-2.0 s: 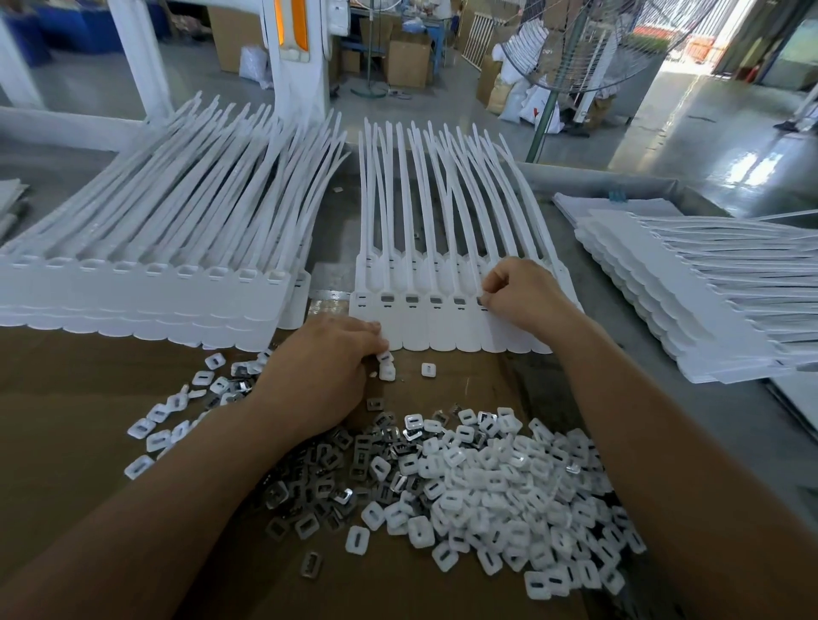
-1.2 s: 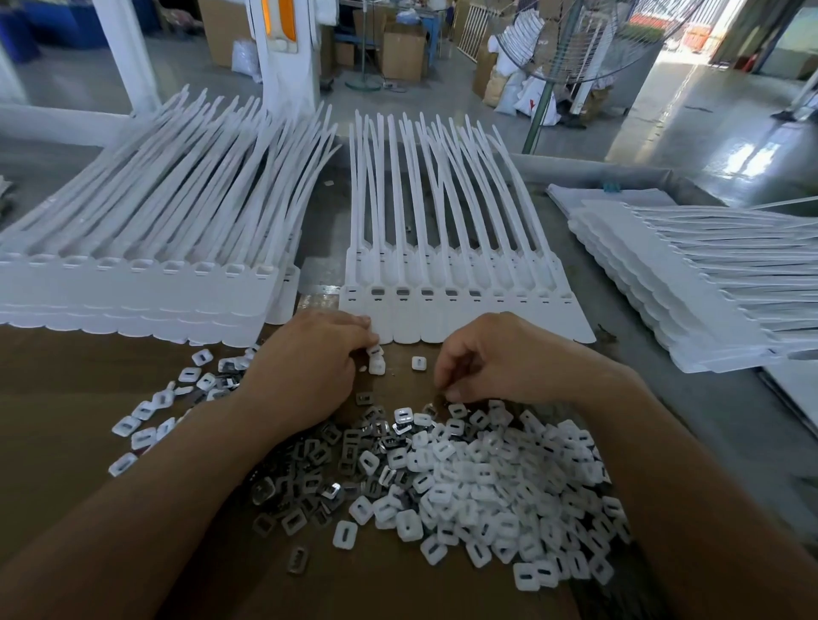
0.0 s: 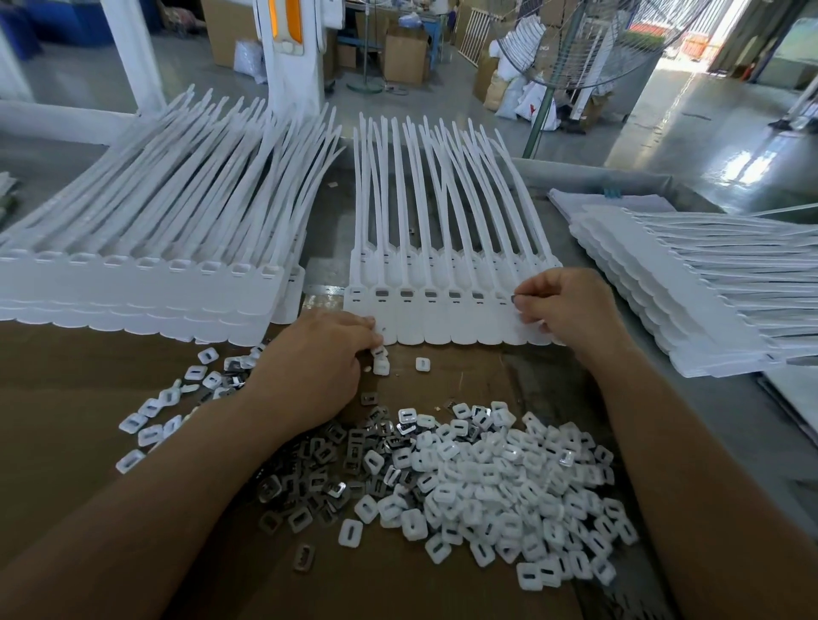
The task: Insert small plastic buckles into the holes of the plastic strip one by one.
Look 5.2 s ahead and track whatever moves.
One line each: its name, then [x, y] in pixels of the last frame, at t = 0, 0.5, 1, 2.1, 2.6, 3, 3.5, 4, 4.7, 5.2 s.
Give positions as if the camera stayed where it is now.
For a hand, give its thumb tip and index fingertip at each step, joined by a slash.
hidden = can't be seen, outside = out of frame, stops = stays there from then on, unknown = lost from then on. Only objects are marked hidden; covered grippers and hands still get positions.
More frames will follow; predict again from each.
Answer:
small metal clip: hidden hidden hidden hidden hidden hidden [453, 407] [459, 357] [522, 298] [522, 300]
right hand: [512, 297]/[511, 294] [503, 289]/[490, 295] [500, 287]/[504, 276] [452, 415]/[451, 397] [444, 406]/[443, 398] [446, 412]/[446, 401] [449, 412]/[450, 402] [452, 359]/[446, 361] [521, 289]/[516, 284] [540, 293]/[517, 286]

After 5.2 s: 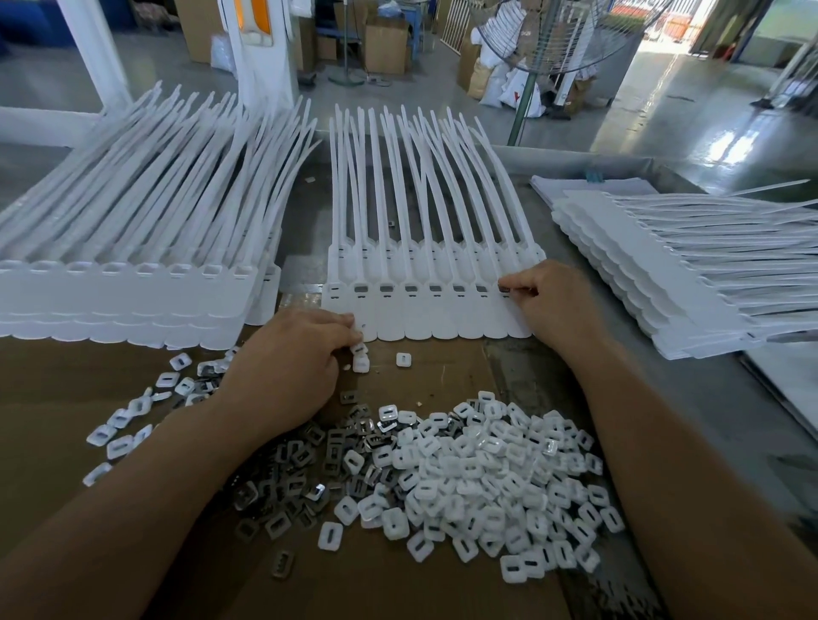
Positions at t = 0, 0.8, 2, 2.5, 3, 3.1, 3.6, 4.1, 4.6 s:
small metal clip: hidden hidden [445, 359] [538, 284] [527, 283] stops
right hand: [521, 282]/[498, 276] [517, 283]/[503, 272] [440, 355]/[440, 363] [539, 277]/[539, 272] [530, 277]/[521, 280] [528, 278]/[521, 284] [524, 278]/[527, 273] [483, 316]/[488, 312] [447, 390]/[450, 380]

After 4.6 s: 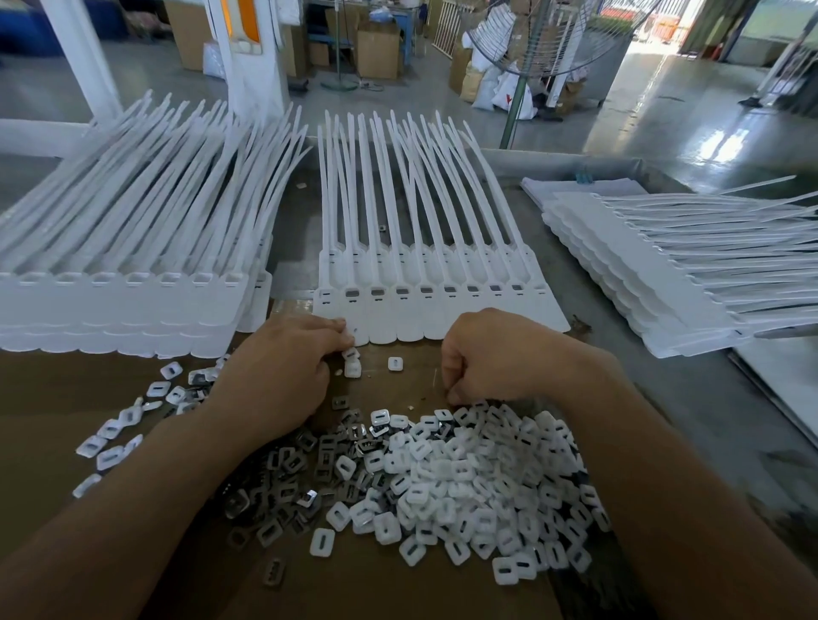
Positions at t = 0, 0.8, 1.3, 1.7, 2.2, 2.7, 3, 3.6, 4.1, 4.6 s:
small metal clip: hidden [472, 330] [537, 283] [535, 290] [540, 284] [534, 288] [535, 289] [536, 282] stops
white plastic buckle: hidden hidden hidden hidden hidden hidden hidden [441, 419] [438, 417] [424, 343]
right hand: [439, 394]/[442, 385] [463, 323]/[461, 325] [546, 273]/[532, 278] [546, 278]/[536, 286] [551, 275]/[535, 286] [539, 281]/[534, 275] [544, 280]/[534, 274] [436, 398]/[431, 390] [419, 411]/[419, 401] [421, 335]/[414, 336]

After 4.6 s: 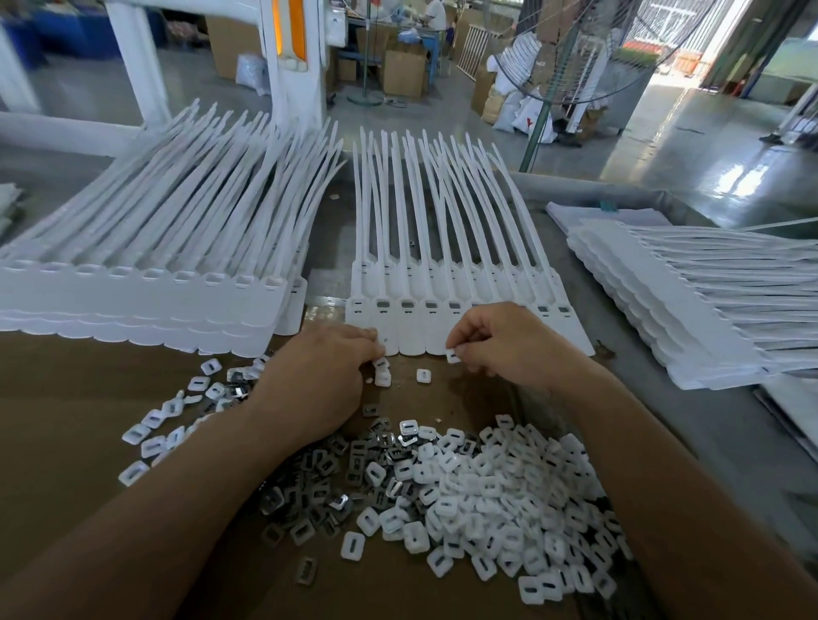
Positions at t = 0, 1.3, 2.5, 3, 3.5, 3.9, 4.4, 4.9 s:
white plastic buckle: [452, 357] [386, 302] stops
white plastic buckle: hidden hidden [456, 420] [456, 388] [421, 289] [415, 300] stops
right hand: [450, 350]/[444, 349] [390, 290]/[387, 291] [445, 423]/[443, 415] [446, 389]/[452, 384] [420, 282]/[414, 291] [420, 286]/[421, 300] [419, 290]/[415, 290] [407, 285]/[413, 279]

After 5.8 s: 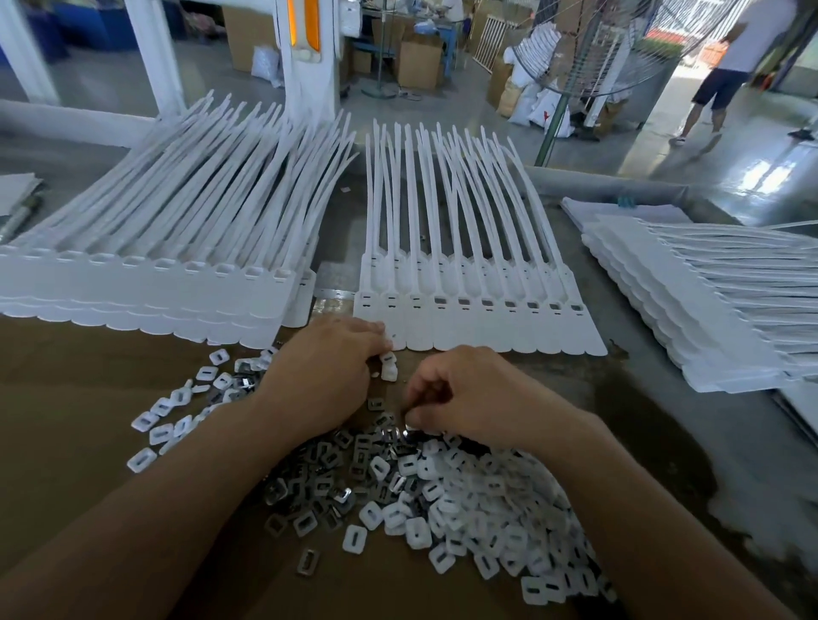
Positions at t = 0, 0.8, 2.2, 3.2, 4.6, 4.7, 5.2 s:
white plastic buckle: [412, 424] [446, 354] [440, 300] stops
white plastic buckle: hidden hidden [510, 419] [510, 419] [477, 301] [471, 293] [463, 300]
left hand: [360, 349]/[399, 326] [363, 349]/[401, 324] [360, 353]/[397, 331] [361, 346]/[402, 322] [352, 356]/[396, 336] [342, 373]/[383, 362] [356, 354]/[392, 336]
right hand: [392, 416]/[389, 412] [439, 350]/[430, 350] [445, 287]/[441, 286] [495, 406]/[494, 394] [472, 301]/[467, 298] [470, 288]/[461, 286] [466, 291]/[456, 295]

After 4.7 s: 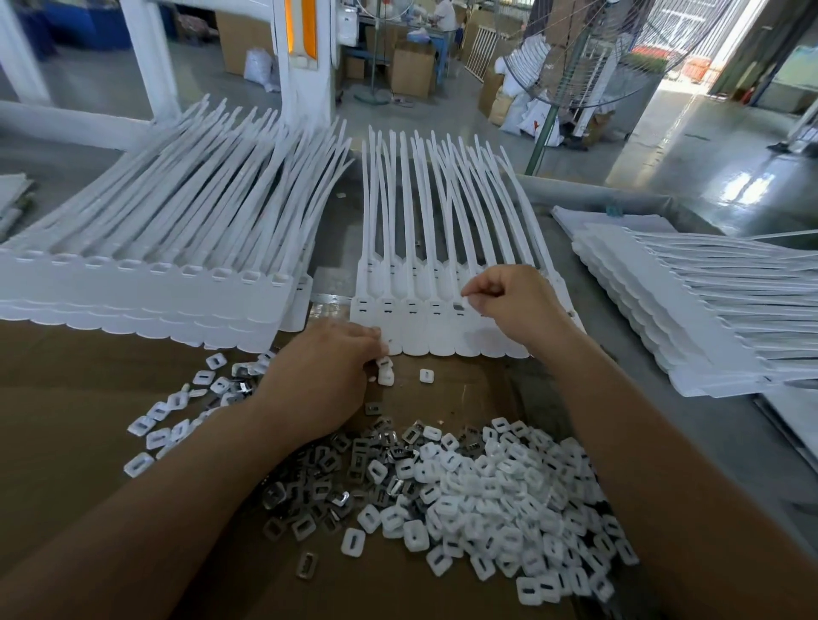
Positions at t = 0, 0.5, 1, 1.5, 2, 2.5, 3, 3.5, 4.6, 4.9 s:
white plastic buckle: hidden hidden hidden hidden [517, 427] [514, 425] [507, 349] [504, 302] [481, 310] [481, 309]
left hand: [340, 376]/[381, 366] [354, 357]/[390, 340] [351, 358]/[387, 338] [356, 357]/[392, 338] [359, 349]/[399, 324] [358, 350]/[398, 325] [357, 352]/[396, 333] [360, 354]/[400, 330] [345, 363]/[388, 344] [350, 359]/[387, 340]
right hand: [466, 293]/[457, 291] [461, 296]/[452, 300] [454, 302]/[452, 293] [461, 297]/[457, 292] [496, 375]/[492, 367] [504, 428]/[508, 418] [501, 338]/[497, 339] [508, 293]/[500, 290] [477, 304]/[475, 298] [481, 304]/[478, 290]

